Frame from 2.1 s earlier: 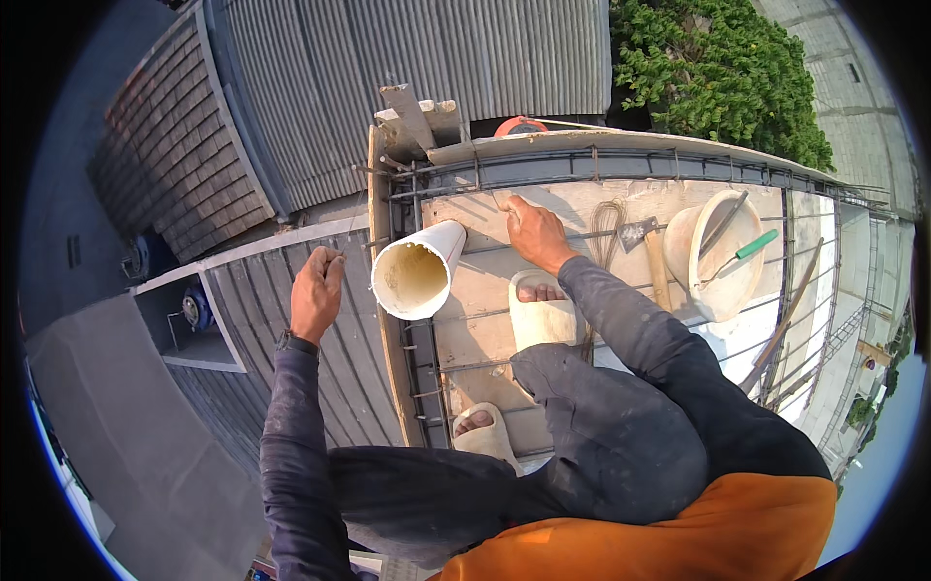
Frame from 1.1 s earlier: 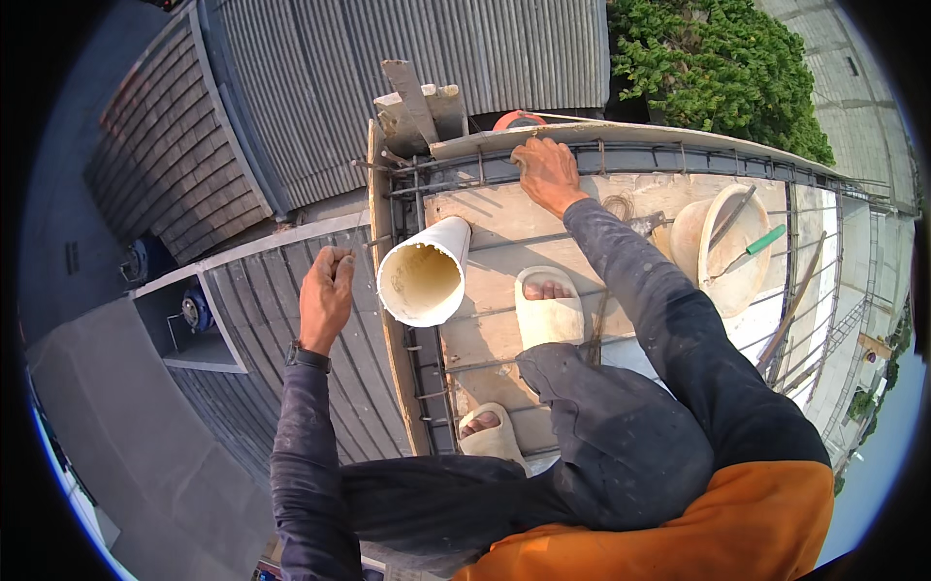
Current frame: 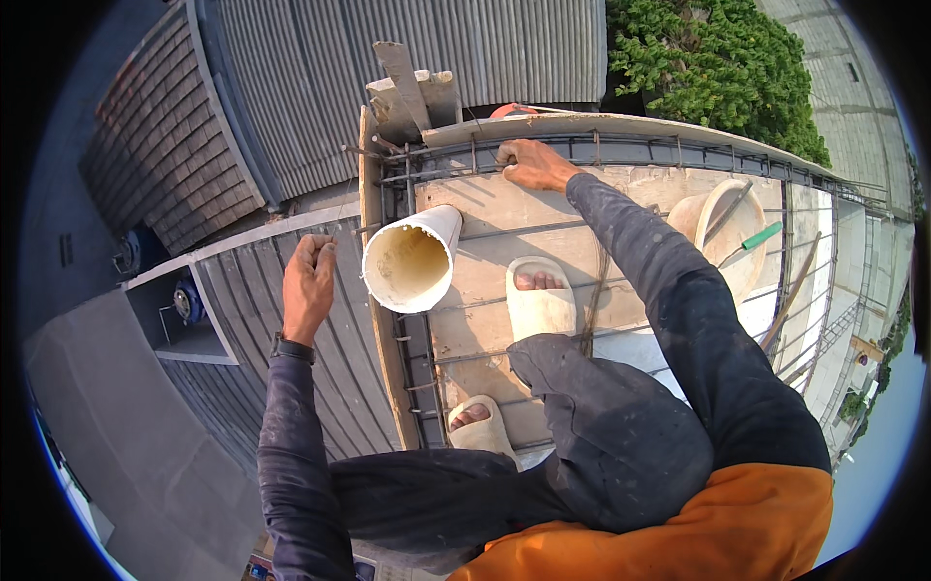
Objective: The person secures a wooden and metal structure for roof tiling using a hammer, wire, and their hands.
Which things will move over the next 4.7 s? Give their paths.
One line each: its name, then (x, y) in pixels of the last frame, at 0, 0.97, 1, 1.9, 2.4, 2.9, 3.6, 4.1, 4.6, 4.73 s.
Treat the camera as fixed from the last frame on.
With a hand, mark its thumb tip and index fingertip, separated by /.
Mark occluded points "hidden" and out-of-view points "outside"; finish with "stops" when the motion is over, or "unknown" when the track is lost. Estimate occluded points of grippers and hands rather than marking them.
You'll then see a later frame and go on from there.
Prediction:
thin metal tie wire: (337, 235) (340, 234) (340, 235) (337, 262) (342, 260) (343, 269) (349, 267) stops
left hand: (329, 245)/(330, 245) (334, 247)/(335, 246) (333, 248)/(334, 247) (330, 268)/(331, 267) (338, 272)/(339, 271) (335, 277)/(338, 276) (343, 275)/(344, 271) stops
right hand: (513, 175)/(500, 163) (521, 189)/(528, 195) (522, 188)/(529, 194) (521, 182)/(528, 178) (503, 200)/(504, 199) (527, 150)/(522, 149) (504, 178)/(505, 157) (520, 170)/(520, 167) (504, 150)/(502, 146) (508, 152)/(504, 147)

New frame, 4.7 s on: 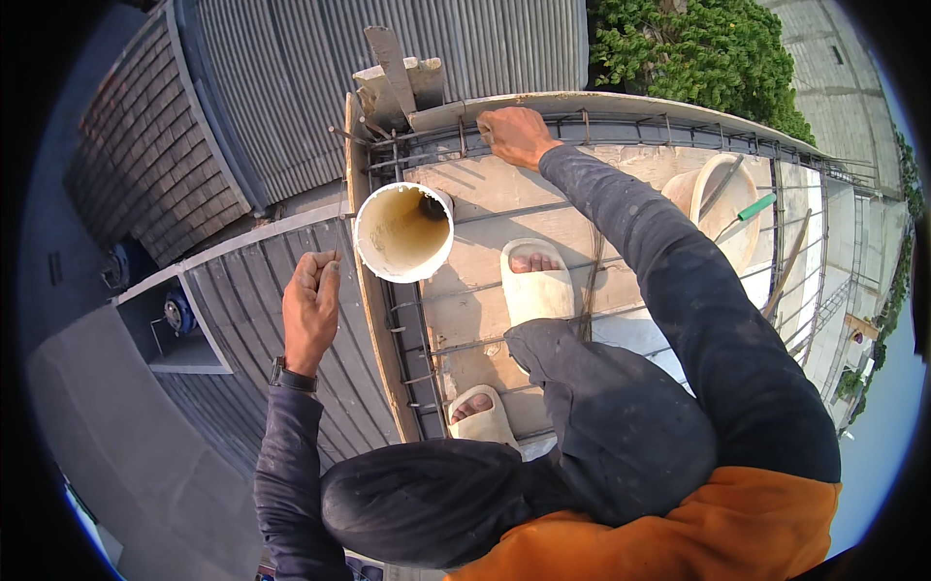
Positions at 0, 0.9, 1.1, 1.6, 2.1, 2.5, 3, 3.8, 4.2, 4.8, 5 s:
left hand: (332, 265)/(335, 260) (334, 265)/(335, 259) (341, 263)/(343, 256) (340, 262)/(341, 257) (337, 265)/(341, 258) (346, 263)/(348, 258) (332, 265)/(335, 259) (339, 259)/(342, 253) (338, 267)/(341, 259) (348, 269)/(358, 265) (339, 276)/(340, 267)
right hand: (493, 134)/(489, 130) (492, 151)/(492, 147) (486, 144)/(485, 138) (478, 137)/(486, 122) (479, 131)/(485, 122) (466, 123)/(480, 114) (461, 123)/(466, 119) (461, 125)/(478, 111) (483, 126)/(482, 129) (428, 281)/(432, 279) (363, 248)/(365, 246)

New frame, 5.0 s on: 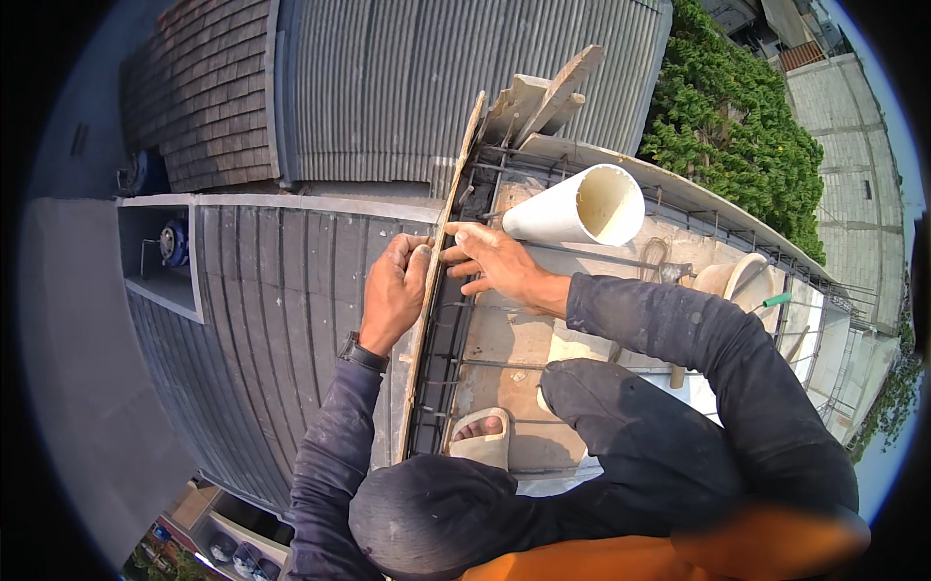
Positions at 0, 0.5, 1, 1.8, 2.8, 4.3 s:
thin metal tie wire: (433, 241) (421, 198) (436, 182) (441, 186) (410, 168) (464, 261)
left hand: (425, 247)/(424, 240) (401, 167)/(407, 166) (481, 116)/(476, 125) (473, 107)/(480, 105) (457, 77)/(461, 75) (459, 243)/(465, 231)
right hand: (461, 230)/(449, 232) (435, 209)/(426, 230) (421, 213)/(401, 234) (437, 214)/(429, 231) (420, 192)/(402, 197) (462, 277)/(453, 291)

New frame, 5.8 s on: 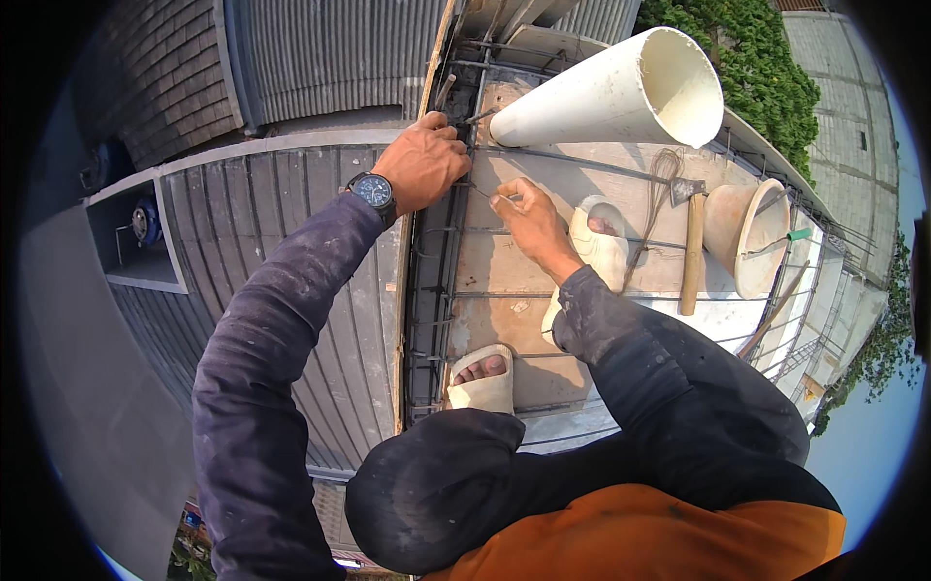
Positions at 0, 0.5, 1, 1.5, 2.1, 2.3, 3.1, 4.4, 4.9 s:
thin metal tie wire: (480, 189) (485, 196) (485, 198) (473, 185) (474, 181) (476, 178) (499, 222) (489, 235) (498, 243)
left hand: (446, 169)/(444, 173) (442, 167)/(446, 169) (446, 162)/(446, 167) (449, 160)/(450, 164) (456, 157)/(456, 164) (458, 157)/(458, 162) (475, 244)/(489, 218) (471, 252)/(484, 236) (476, 257)/(490, 244)
right hand: (494, 202)/(498, 204) (508, 208)/(516, 212) (503, 208)/(511, 209) (479, 227)/(477, 216) (484, 237)/(484, 221) (487, 236)/(485, 217) (498, 238)/(499, 247) outside outside

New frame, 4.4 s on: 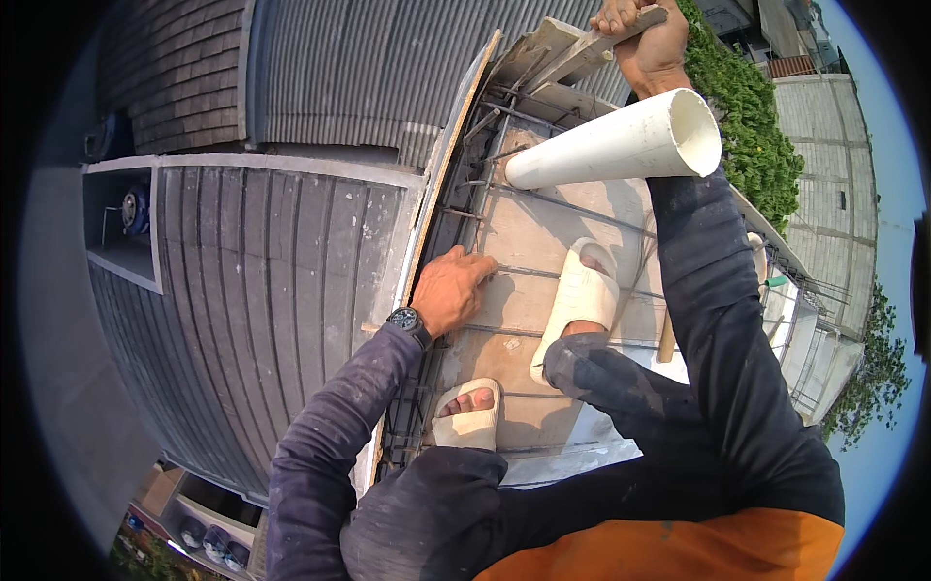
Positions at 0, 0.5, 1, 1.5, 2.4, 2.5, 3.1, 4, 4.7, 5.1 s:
thin metal tie wire: (492, 272) (500, 280) (498, 254) (492, 250) (480, 233) (480, 232) (469, 241) (516, 93) (474, 222) (474, 221)
left hand: (473, 286)/(487, 272) (478, 291)/(492, 280) (491, 260)/(488, 258) (489, 259)/(484, 257) (488, 280)/(492, 269) (489, 282)/(492, 270) (476, 288)/(485, 271) (469, 100)/(485, 102) (464, 201)/(455, 197) (458, 194)/(446, 196)
right hand: outside/(633, 6) outside/(638, 0) outside/(640, 9) (690, 11)/(658, 4) (468, 197)/(470, 204) (467, 196)/(470, 204) (454, 175)/(450, 188) (580, 79)/(541, 59) (474, 234)/(457, 242) (482, 247)/(480, 251)

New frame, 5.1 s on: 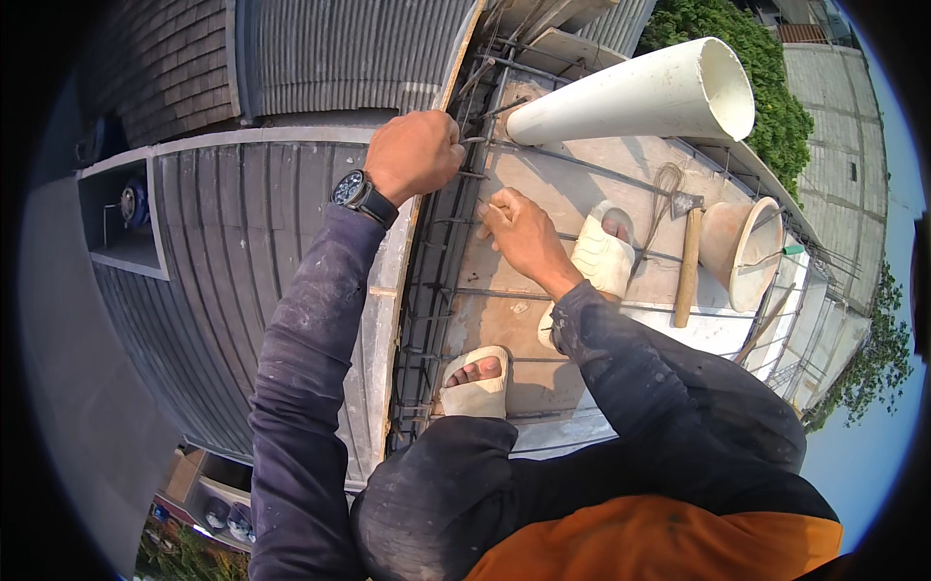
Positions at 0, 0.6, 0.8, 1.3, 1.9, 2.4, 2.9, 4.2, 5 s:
thin metal tie wire: (474, 177) (465, 145) (473, 143) (484, 140) (471, 165) (480, 215) (488, 197) (489, 160) (466, 147)
left hand: (455, 149)/(442, 152) (450, 145)/(438, 146) (457, 149)/(445, 146) (466, 146)/(459, 145) (457, 144)/(444, 149) (473, 215)/(468, 207) (489, 210)/(473, 212) (493, 147)/(476, 156) (447, 186)/(457, 165)
right hand: (483, 205)/(482, 208) (460, 160)/(465, 155) (462, 174)/(470, 162) (464, 184)/(470, 155) (463, 213)/(471, 208) (510, 232)/(506, 232) outside (461, 181)/(468, 167) (468, 152)/(471, 154)

